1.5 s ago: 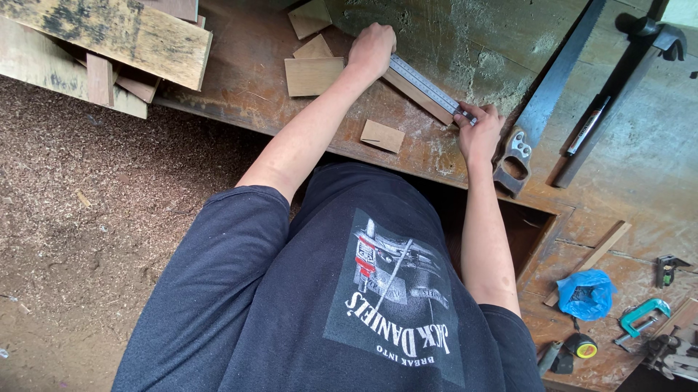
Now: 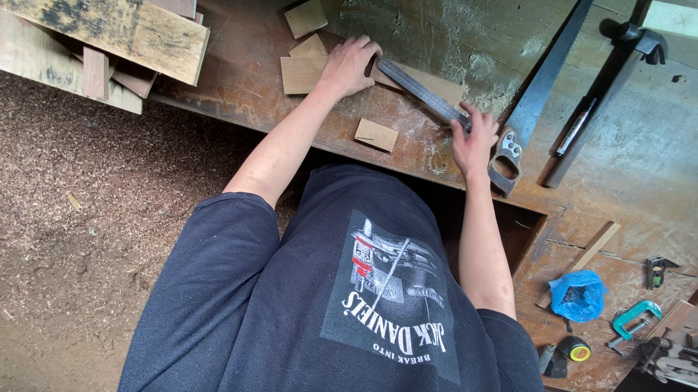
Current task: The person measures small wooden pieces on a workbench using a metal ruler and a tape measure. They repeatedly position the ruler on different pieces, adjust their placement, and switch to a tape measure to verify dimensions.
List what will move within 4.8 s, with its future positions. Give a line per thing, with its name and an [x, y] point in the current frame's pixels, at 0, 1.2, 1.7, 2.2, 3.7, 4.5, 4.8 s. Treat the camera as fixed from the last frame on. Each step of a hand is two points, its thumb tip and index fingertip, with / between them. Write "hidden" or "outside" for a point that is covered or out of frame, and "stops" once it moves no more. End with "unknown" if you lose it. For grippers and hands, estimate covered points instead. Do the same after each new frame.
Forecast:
metal ruler: [422, 94] [419, 116] [422, 119] [432, 126] stops
long flat wooden piece: [417, 83] [414, 54] [417, 54] stops
left hand: [369, 85]/[375, 54] [380, 95]/[386, 90] [381, 89]/[389, 91] [382, 86]/[391, 87] [392, 102]/[389, 71] [398, 109]/[382, 85] [397, 109]/[382, 85]
right hand: [453, 124]/[463, 108] [448, 145]/[449, 128] [433, 145]/[447, 127] [421, 128]/[420, 107] [424, 130]/[406, 100] stops

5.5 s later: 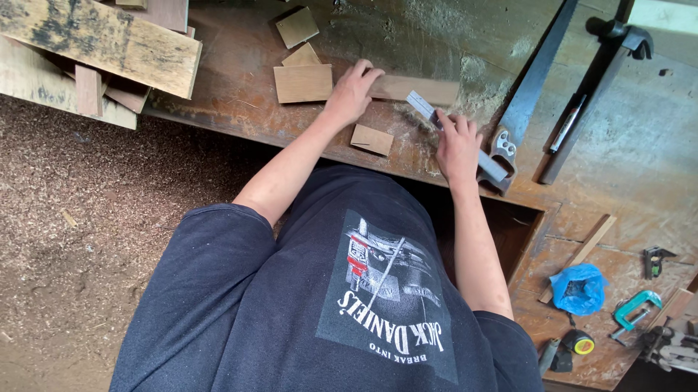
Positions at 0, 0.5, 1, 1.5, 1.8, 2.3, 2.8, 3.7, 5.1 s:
metal ruler: [456, 135] [434, 109] [425, 104] [428, 104] [431, 101] [429, 100] [428, 101] [426, 100] [468, 132]
long flat wooden piece: [413, 89] [403, 100] [400, 95] [411, 103] [410, 105] [411, 104] [409, 105] [408, 104] [437, 83]
left hand: [366, 98]/[380, 72] [367, 106]/[376, 76] [372, 90]/[377, 75] [372, 88]/[369, 80] [374, 88]/[371, 81] [375, 86]/[364, 81] [368, 89]/[366, 80] [364, 87]/[366, 77] [436, 125]/[443, 108]
right hand: [444, 136]/[440, 111] [422, 106]/[407, 87] [417, 102]/[423, 83] [471, 116]/[488, 115] [467, 109]/[471, 114] [464, 111]/[467, 116] [466, 111]/[469, 117] [463, 109]/[465, 116] [491, 148]/[493, 141]

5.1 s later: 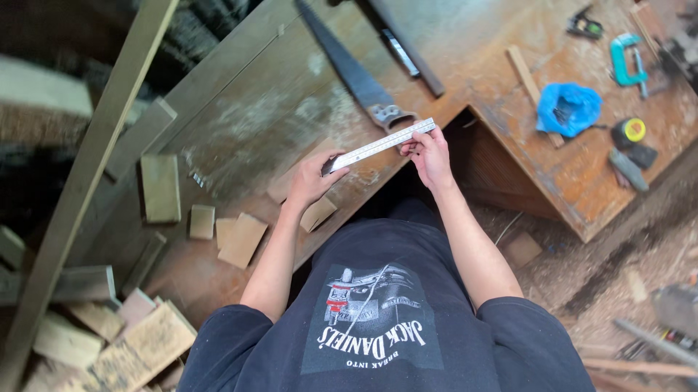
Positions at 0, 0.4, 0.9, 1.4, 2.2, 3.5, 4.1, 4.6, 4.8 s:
metal ruler: [382, 145] [441, 133] [456, 127] [455, 114] [478, 136] [507, 127] [561, 160] [580, 156] [565, 174]
black and yellow tape measure: [629, 132] [629, 132] [629, 132] [629, 132] [629, 132] [579, 210] [582, 198] [606, 193] [625, 195]
left hand: [347, 171]/[341, 153] [391, 151]/[390, 144] [440, 142]/[432, 137] [451, 125]/[445, 123] [480, 144]/[471, 143] [508, 140]/[495, 131] [557, 177]/[554, 164] [572, 177]/[568, 167] [553, 181]/[566, 170]
right hand: [417, 133]/[415, 125] [473, 122]/[470, 121] [457, 137]/[450, 123] [506, 175]/[523, 163] [494, 171]/[508, 164] [543, 208]/[567, 203] [572, 184]/[541, 185] [578, 179]/[545, 182] [583, 191]/[573, 186]

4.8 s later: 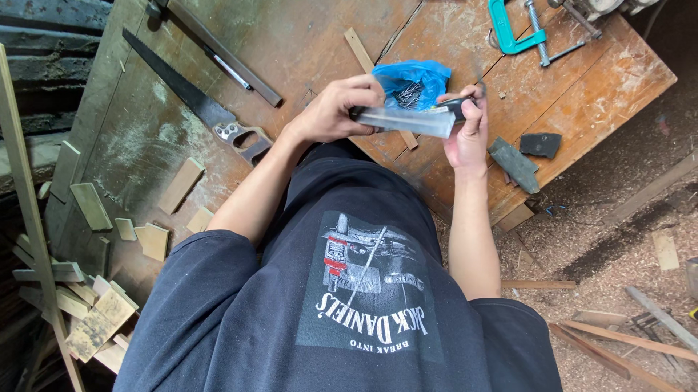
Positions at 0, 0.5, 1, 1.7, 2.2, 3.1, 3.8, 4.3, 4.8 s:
metal ruler: [382, 118] [382, 97] [370, 92] [350, 89] [357, 109] [364, 82] [384, 46] [452, 47] [451, 23]
black and yellow tape measure: [455, 112] [434, 125] [402, 126] [402, 113] [386, 116] [392, 84] [423, 44] [480, 43] [517, 52]
left hand: [373, 132]/[375, 114] [383, 123]/[381, 109] [383, 116]/[381, 108] [379, 109]/[379, 95] [384, 139]/[384, 98] [378, 91]/[383, 78] [416, 62]/[410, 42] [458, 74]/[476, 20] [481, 69]/[484, 31]
right hand: [468, 101]/[464, 96] [450, 98]/[432, 101] [394, 148]/[394, 110] [400, 123]/[390, 107] [389, 135]/[384, 138] outside outside [506, 6]/outside [500, 73]/[498, 31]

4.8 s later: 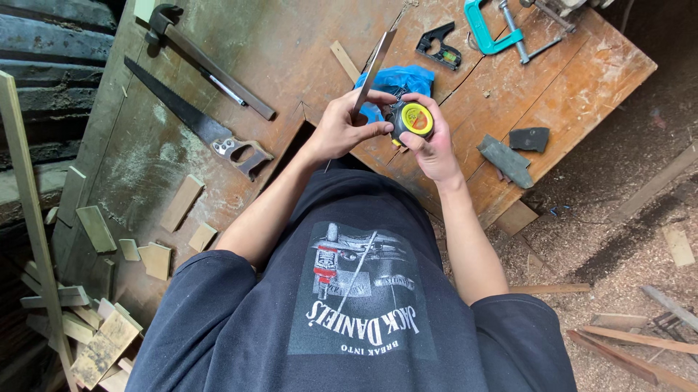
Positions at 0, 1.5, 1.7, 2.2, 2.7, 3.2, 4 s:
metal ruler: [363, 93] [334, 110] [333, 114] [325, 147] [291, 185] [232, 209] [239, 205]
black and yellow tape measure: [412, 122] [394, 139] [388, 144] [354, 169] [304, 205] [239, 214] [220, 174]
left hand: [391, 131]/[392, 99] [360, 141]/[365, 119] [357, 138]/[359, 127] [328, 172]/[329, 160] [279, 212]/[276, 211] [221, 226]/[220, 221] [231, 211]/[224, 211]
right hand: [405, 135]/[408, 97] [416, 106]/[373, 135] [401, 107]/[368, 133] [352, 163]/[349, 149] [302, 190]/[301, 188] [231, 202]/[235, 204] [210, 174]/[216, 172]

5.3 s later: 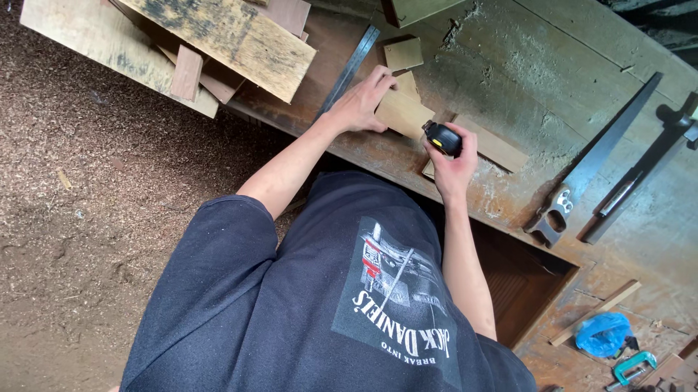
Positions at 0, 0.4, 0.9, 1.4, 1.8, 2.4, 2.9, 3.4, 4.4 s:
black and yellow tape measure: [443, 138] [502, 163] [496, 156] [491, 148] stops
wide rectangular wooden piece: [404, 113] [409, 128] [389, 109] stops
left hand: [383, 130]/[394, 89] [392, 139]/[406, 101] [447, 129]/[449, 106] [469, 139]/[470, 130] [470, 137]/[471, 130] stops
right hand: [426, 144]/[448, 126] [486, 164]/[511, 154] [481, 161]/[505, 147] [485, 158]/[506, 141] [488, 159]/[506, 142] [491, 159]/[507, 139] stops

